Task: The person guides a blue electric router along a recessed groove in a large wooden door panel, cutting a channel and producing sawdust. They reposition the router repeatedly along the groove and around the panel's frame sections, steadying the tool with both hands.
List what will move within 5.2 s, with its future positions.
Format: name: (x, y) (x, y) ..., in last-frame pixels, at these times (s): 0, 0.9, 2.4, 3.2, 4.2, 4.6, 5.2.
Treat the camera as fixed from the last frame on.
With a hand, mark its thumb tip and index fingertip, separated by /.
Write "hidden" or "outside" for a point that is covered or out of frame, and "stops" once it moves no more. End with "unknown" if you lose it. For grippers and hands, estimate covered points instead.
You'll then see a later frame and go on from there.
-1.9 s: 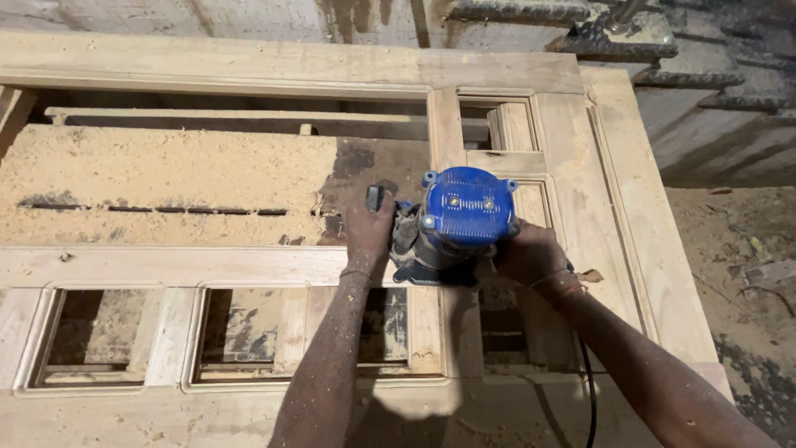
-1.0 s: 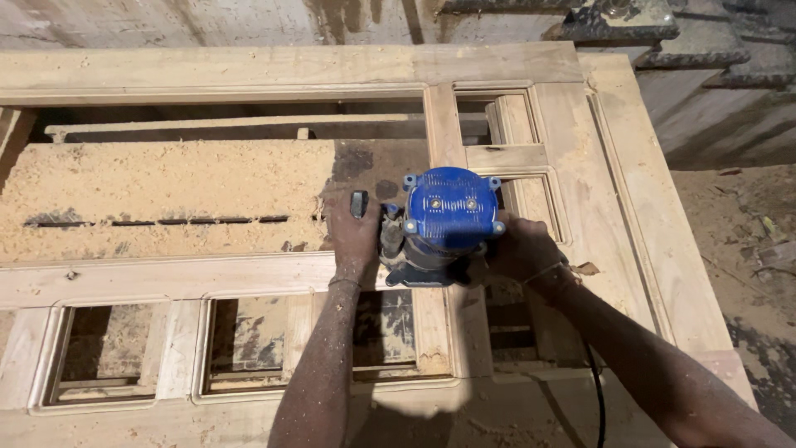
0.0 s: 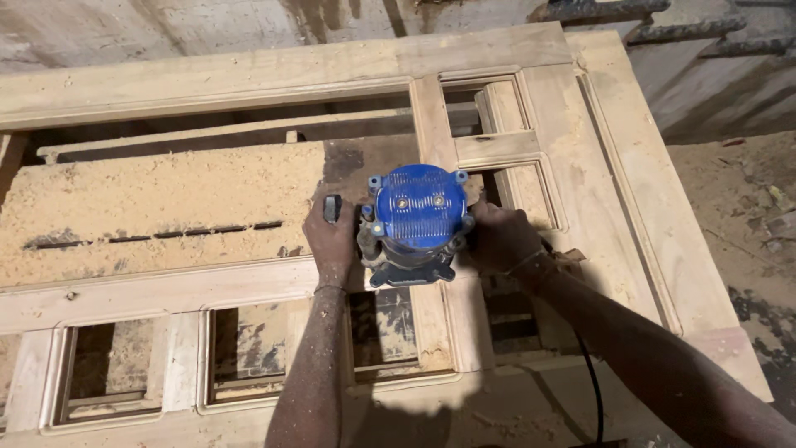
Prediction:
blue electric router: (415, 223) (453, 214) (472, 197) (483, 197) (450, 211) (448, 212) (438, 216)
left hand: (348, 201)/(341, 199) (380, 197)/(373, 203) (403, 184)/(390, 179) (410, 186)/(396, 184) (377, 194)/(365, 187) (375, 195)/(361, 190) (361, 200)/(355, 196)
right hand: (464, 241)/(475, 216) (489, 226)/(501, 203) (516, 222)/(525, 206) (517, 226)/(527, 218) (496, 229)/(503, 222) (491, 231)/(499, 226) (480, 233)/(484, 223)

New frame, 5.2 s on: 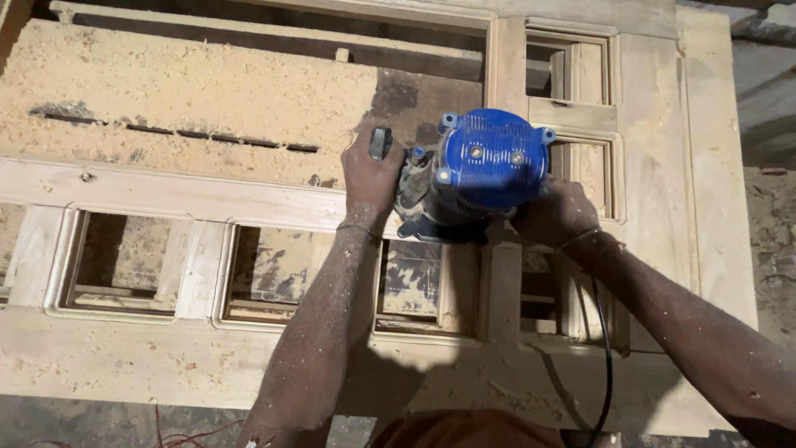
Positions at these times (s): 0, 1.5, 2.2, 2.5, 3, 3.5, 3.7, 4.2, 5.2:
blue electric router: (473, 177) (443, 179) (431, 176) (424, 175) (413, 173) (407, 172) (404, 172) (393, 171) (376, 168)
left hand: (397, 142)/(389, 136) (370, 139)/(361, 146) (360, 140)/(352, 150) (352, 140)/(345, 150) (342, 137)/(332, 148) (335, 135)/(324, 145) (331, 136)/(321, 147) (320, 137)/(311, 147) (302, 137)/(294, 148)
right hand: (511, 204)/(518, 195) (493, 207)/(494, 179) (479, 206)/(484, 177) (471, 205)/(480, 185) (451, 211)/(480, 193) (454, 199)/(472, 186) (450, 201)/(472, 188) (440, 200)/(462, 191) (414, 214)/(444, 186)

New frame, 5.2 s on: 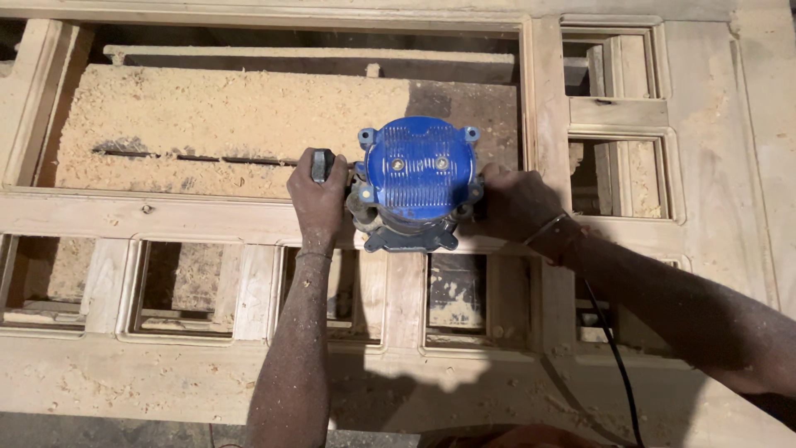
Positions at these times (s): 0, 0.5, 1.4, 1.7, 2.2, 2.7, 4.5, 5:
blue electric router: (415, 183) (405, 183) (390, 184) (384, 184) (372, 184) (356, 186) hidden (380, 199)
left hand: (341, 158)/(333, 169) (331, 160)/(324, 170) (317, 159)/(311, 172) (312, 159)/(305, 172) (303, 159)/(298, 173) (288, 164)/(280, 174) unknown
right hand: (457, 227)/(486, 196) (449, 222)/(476, 189) (449, 198)/(465, 185) (448, 196)/(462, 186) (447, 190)/(458, 179) (438, 202)/(443, 168) unknown

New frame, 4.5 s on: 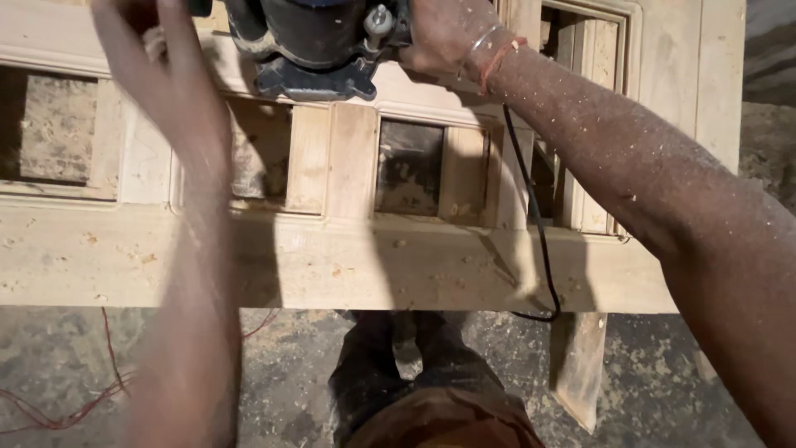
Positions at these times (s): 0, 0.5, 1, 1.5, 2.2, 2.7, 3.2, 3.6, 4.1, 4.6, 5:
blue electric router: hidden (319, 30) (324, 0) outside outside outside outside (428, 22) (508, 37) (536, 41) (560, 41)
black power cord: (542, 236) (542, 236) (475, 222) (348, 293) (487, 48) stops

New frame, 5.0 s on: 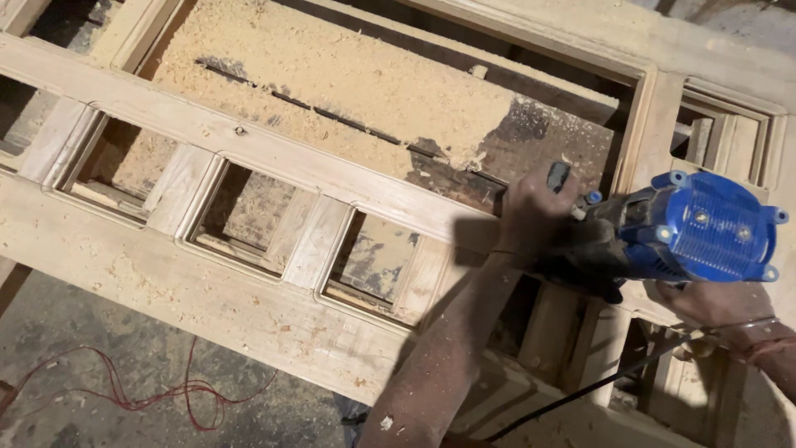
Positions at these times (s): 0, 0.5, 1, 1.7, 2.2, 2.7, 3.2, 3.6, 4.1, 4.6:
blue electric router: (665, 236) (680, 238) (623, 237) (561, 207) (517, 198) (487, 187) (475, 183) (467, 181) (459, 180) (452, 177)
left hand: (570, 180)/(573, 170) (584, 187)/(585, 179) (529, 193)/(527, 187) (471, 168)/(460, 165) (433, 162)/(429, 171) (405, 154)/(399, 167) (394, 150)/(387, 161) (390, 148)/(386, 161) (381, 147)/(378, 160) (375, 145)/(372, 157)
right hand: (650, 277)/(658, 248) (665, 283)/(674, 255) (606, 250)/(599, 218) (550, 226)/(560, 207) (543, 229)/(563, 219) (516, 218)/(526, 198) (509, 209)/(527, 185) (504, 205)/(522, 180) (494, 204)/(514, 185) (497, 193)/(509, 170)

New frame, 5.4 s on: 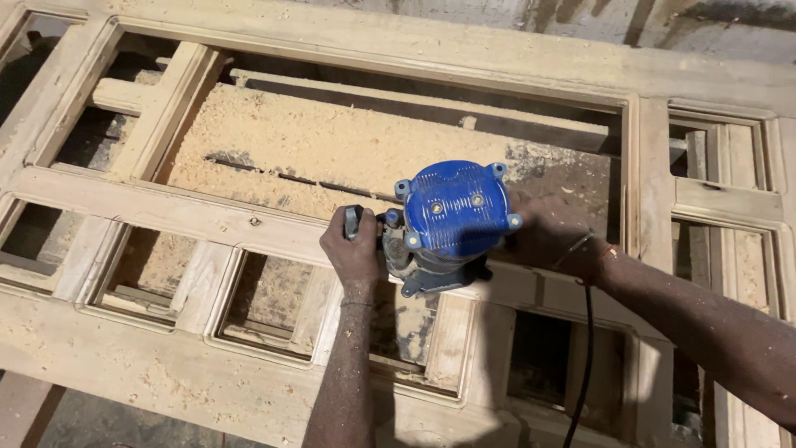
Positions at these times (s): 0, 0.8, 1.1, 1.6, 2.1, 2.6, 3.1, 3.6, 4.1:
blue electric router: (449, 225) (435, 222) (430, 222) (423, 219) (414, 216) (403, 214) (394, 212) (388, 209) (381, 207)
left hand: (369, 210)/(368, 221) (354, 209)/(357, 217) (349, 208)/(351, 217) (341, 207)/(343, 216) (331, 206)/(335, 216) (321, 208)/(327, 216) (312, 206)/(318, 217) (305, 205)/(311, 214) (299, 203)/(302, 210)
right hand: (491, 229)/(499, 206) (471, 230)/(488, 219) (464, 233)/(486, 218) (464, 221)/(475, 210) (457, 218)/(467, 207) (448, 215)/(456, 203) (440, 212)/(448, 199) (433, 212)/(439, 198) (426, 210)/(431, 196)

